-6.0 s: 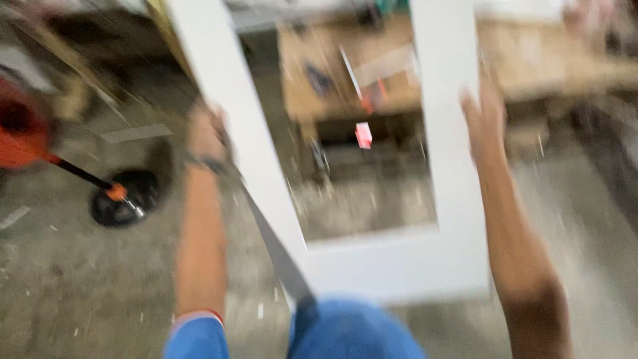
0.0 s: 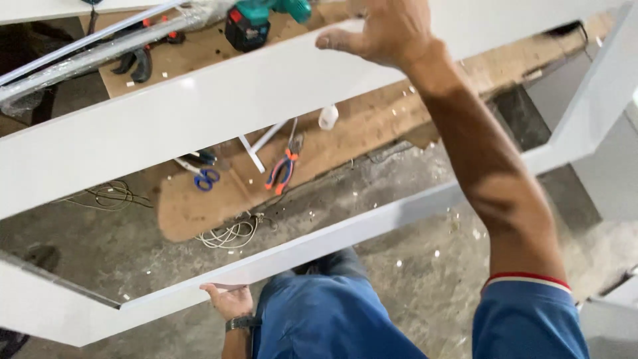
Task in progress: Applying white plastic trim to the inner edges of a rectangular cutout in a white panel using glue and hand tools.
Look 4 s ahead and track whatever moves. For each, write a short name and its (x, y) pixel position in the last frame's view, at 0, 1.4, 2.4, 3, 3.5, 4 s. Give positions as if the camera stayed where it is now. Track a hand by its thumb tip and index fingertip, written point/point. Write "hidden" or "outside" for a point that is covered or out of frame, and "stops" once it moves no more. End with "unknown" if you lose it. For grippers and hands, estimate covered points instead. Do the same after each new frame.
white panel with rectangular cutout: (259, 90) (271, 70) (272, 76) (266, 82) (262, 75) (267, 71)
orange and blue pliers: (285, 166) (285, 166) (285, 166) (285, 166) (285, 166) (278, 153)
left hand: (201, 287)/(216, 272) (233, 227)/(239, 245) (216, 238)/(231, 254) (265, 231)/(268, 230) (260, 227)/(268, 227) (248, 222)/(256, 223)

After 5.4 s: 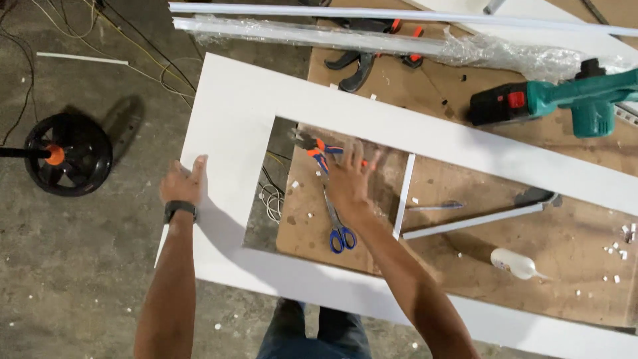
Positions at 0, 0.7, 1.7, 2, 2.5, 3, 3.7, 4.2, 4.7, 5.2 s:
white panel with rectangular cutout: (478, 153) (469, 152) (478, 152) (478, 156) (498, 154) (480, 151) (471, 145) stops
orange and blue pliers: (319, 150) (305, 138) (279, 169) (300, 158) (335, 212) (361, 213) (345, 171) (383, 202) (378, 214) (376, 217)
left hand: (206, 160)/(179, 167) (187, 166)/(186, 185) (172, 177)/(172, 199) (169, 178)/(174, 186) (176, 166)/(181, 180) (186, 152)/(184, 175) (271, 165)/(273, 131) (281, 176)/(268, 136) (275, 178)/(282, 135) (259, 162)/(271, 124)
right hand: (344, 183)/(331, 157) (327, 159)/(313, 143) (285, 190)/(311, 162) (312, 173)/(314, 145) (326, 232)/(348, 217) (348, 236)/(361, 221) (337, 210)/(351, 183) (370, 232)/(389, 216) (370, 241)/(383, 224) (370, 245)/(381, 225)

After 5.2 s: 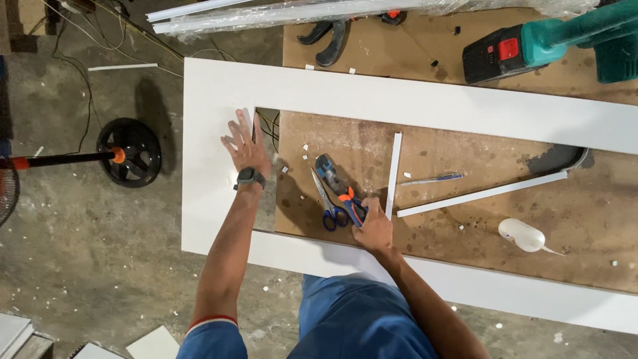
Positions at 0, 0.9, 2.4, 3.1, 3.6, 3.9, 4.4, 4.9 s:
white panel with rectangular cutout: (488, 110) (488, 110) (488, 110) (488, 110) (419, 126) (406, 124) (396, 116) (393, 118)
orange and blue pliers: (349, 199) (287, 189) (279, 195) (282, 239) (276, 236) (276, 229) (275, 223) (278, 217)
left hand: (249, 152)/(253, 114) (255, 221)/(211, 187) (245, 231)/(218, 197) (218, 252)/(188, 255) (218, 246)/(224, 244) (211, 243)/(218, 245) (213, 245)/(221, 243) (209, 250)/(218, 251)
right hand: (356, 223)/(365, 204) (301, 204)/(287, 192) (294, 208)/(282, 195) (305, 243)/(296, 242) (304, 235)/(293, 240) (301, 228)/(292, 234) (299, 221)/(287, 228) (304, 219)/(292, 224)

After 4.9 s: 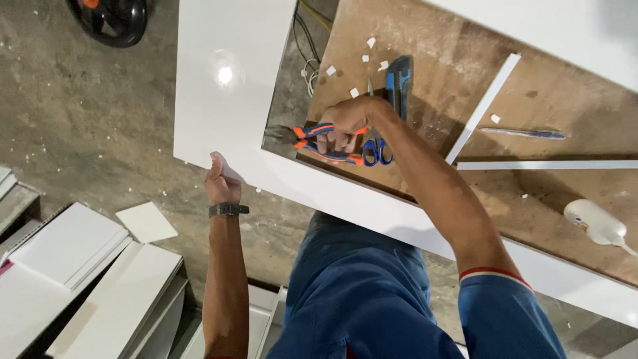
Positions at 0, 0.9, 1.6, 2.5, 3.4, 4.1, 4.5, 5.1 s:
white panel with rectangular cutout: (573, 35) (522, 2) (573, 15) outside stops
orange and blue pliers: (312, 141) (304, 146) (358, 103) (464, 108) (455, 114) stops
long white trim strip: (550, 165) (550, 165) (550, 165) (550, 165) (504, 55) (326, 74) (319, 57) (221, 162)
left hand: (213, 157)/(222, 159) (215, 159)/(221, 154) (221, 164)/(237, 143) (251, 162)/(262, 126) (200, 148)/(191, 143) (305, 108)/(319, 108) (261, 101)/(271, 87) (260, 44)/outside
right hand: (342, 149)/(324, 152) (345, 146)/(324, 155) (368, 146)/(366, 130) (442, 138)/(475, 124) (394, 142)/(403, 133) (362, 64)/(358, 55) (287, 72)/(283, 62) (377, 152)/(386, 135)

